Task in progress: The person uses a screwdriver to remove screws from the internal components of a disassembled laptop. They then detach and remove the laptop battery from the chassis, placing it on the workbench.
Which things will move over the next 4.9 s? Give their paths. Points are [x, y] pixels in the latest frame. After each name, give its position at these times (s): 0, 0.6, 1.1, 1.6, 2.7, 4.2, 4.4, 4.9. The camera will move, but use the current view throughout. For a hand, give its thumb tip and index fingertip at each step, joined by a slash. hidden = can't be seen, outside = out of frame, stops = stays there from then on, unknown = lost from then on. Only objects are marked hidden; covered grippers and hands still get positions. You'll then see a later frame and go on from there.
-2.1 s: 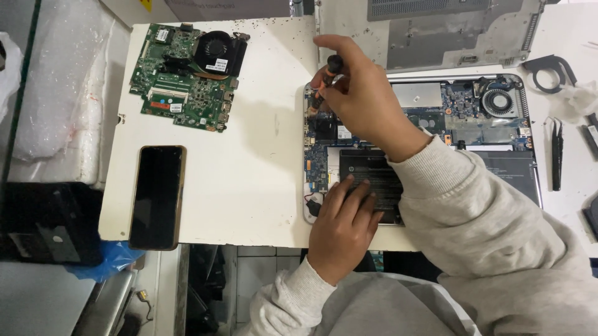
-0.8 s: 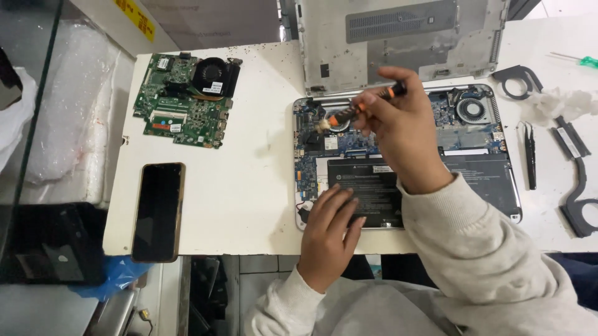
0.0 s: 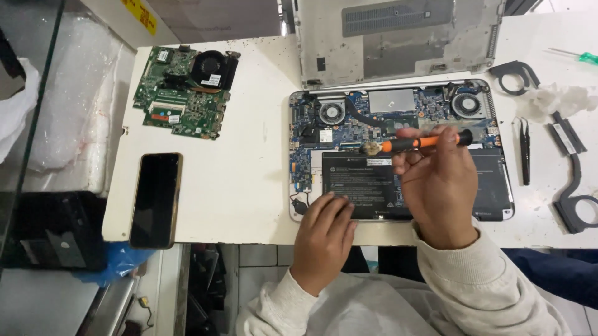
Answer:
orange and black screwdriver: [417, 143] [320, 160] [317, 157] [311, 160] [298, 160] [307, 153] [304, 160] [312, 164]
right hand: [451, 128]/[429, 133] [305, 165]/[312, 161] [304, 163]/[309, 158] [301, 168]/[301, 162] [295, 167]/[289, 159] [304, 161]/[299, 144] [303, 168]/[296, 158] [314, 174]/[302, 160]

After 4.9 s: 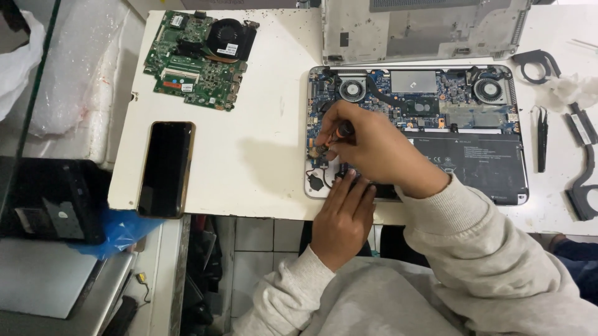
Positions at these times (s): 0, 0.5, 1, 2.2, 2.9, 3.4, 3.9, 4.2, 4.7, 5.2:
orange and black screwdriver: [335, 139] [331, 138] [328, 136] [334, 140] [330, 133] [327, 139] [323, 136] [329, 137] [328, 134] [325, 147]
left hand: [373, 203]/[375, 188] [373, 204]/[375, 188] [374, 204]/[374, 186] [303, 170]/[305, 163] stops
right hand: [336, 149]/[325, 133] [320, 144]/[321, 124] [315, 152]/[316, 141] [320, 147]/[326, 141] [323, 142]/[322, 131] [324, 151]/[318, 138] [315, 147]/[312, 137] [322, 148]/[316, 140] [323, 143]/[321, 127] [323, 157]/[311, 153]

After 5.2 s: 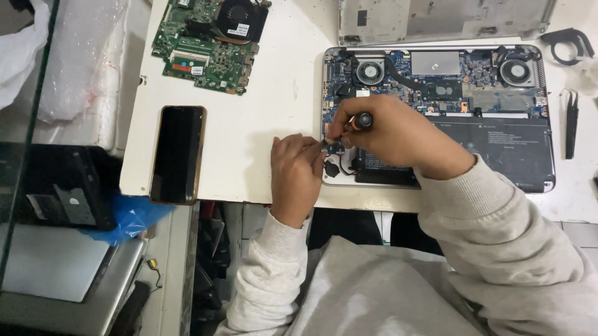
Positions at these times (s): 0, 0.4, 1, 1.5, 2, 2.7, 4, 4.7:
orange and black screwdriver: [348, 129] [350, 115] [345, 114] [345, 112] [346, 124] [338, 112] [336, 109] [342, 118]
right hand: [346, 140]/[333, 136] [346, 125]/[341, 105] [343, 129]/[334, 117] [336, 119]/[337, 108] [343, 135]/[330, 130] [337, 118]/[339, 111] [340, 115]/[335, 109] [343, 125]/[335, 126]

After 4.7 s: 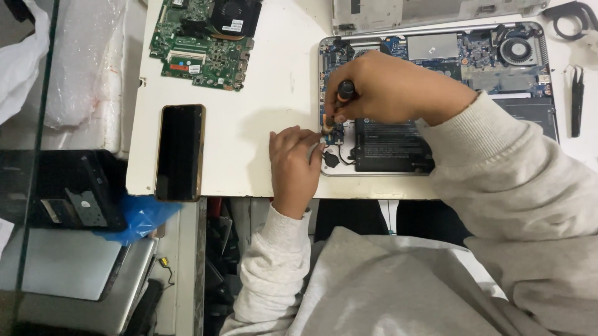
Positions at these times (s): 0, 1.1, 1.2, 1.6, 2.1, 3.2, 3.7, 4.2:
orange and black screwdriver: [337, 108] [382, 100] [384, 104] [387, 102] [400, 97] [387, 102] [346, 105] [351, 105]
left hand: [321, 145]/[321, 138] [327, 135]/[324, 127] [326, 133]/[325, 125] [332, 133]/[333, 124] [335, 134]/[334, 122] [312, 145]/[312, 134] [324, 148]/[319, 139] [323, 149]/[320, 140]
right hand: [339, 115]/[331, 116] [378, 106]/[376, 98] [380, 108]/[378, 99] [383, 107]/[381, 97] [397, 101]/[397, 92] [379, 100]/[374, 100] [334, 115]/[335, 108] [338, 114]/[336, 109]

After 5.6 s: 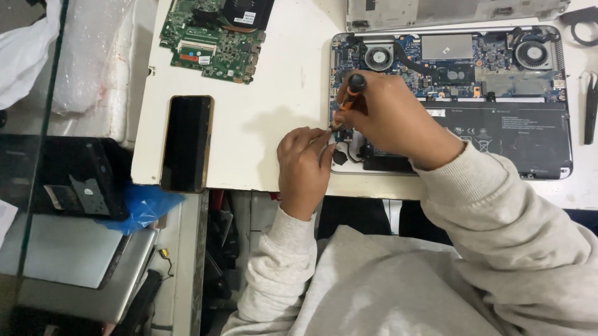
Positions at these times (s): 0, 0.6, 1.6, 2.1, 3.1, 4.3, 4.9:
orange and black screwdriver: [347, 103] [349, 110] [349, 100] [354, 104] [343, 103] [347, 106] [335, 98]
right hand: [338, 113]/[344, 104] [348, 120]/[339, 117] [347, 113]/[345, 99] [354, 108]/[345, 105] [333, 119]/[343, 104] [340, 116]/[342, 104] [332, 114]/[335, 104]

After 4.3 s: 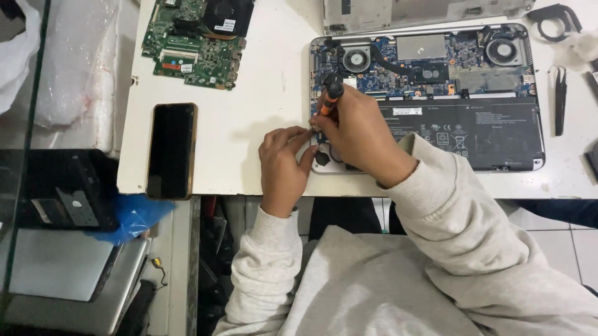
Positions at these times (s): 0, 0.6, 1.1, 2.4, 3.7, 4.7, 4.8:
orange and black screwdriver: [325, 108] [313, 101] [318, 105] [313, 115] [319, 108] [315, 111] [320, 118]
right hand: [319, 118]/[321, 107] [311, 116]/[314, 107] [310, 117]/[311, 104] [315, 124]/[311, 109] [315, 115]/[318, 108] [312, 120]/[315, 115] [319, 126]/[319, 123]

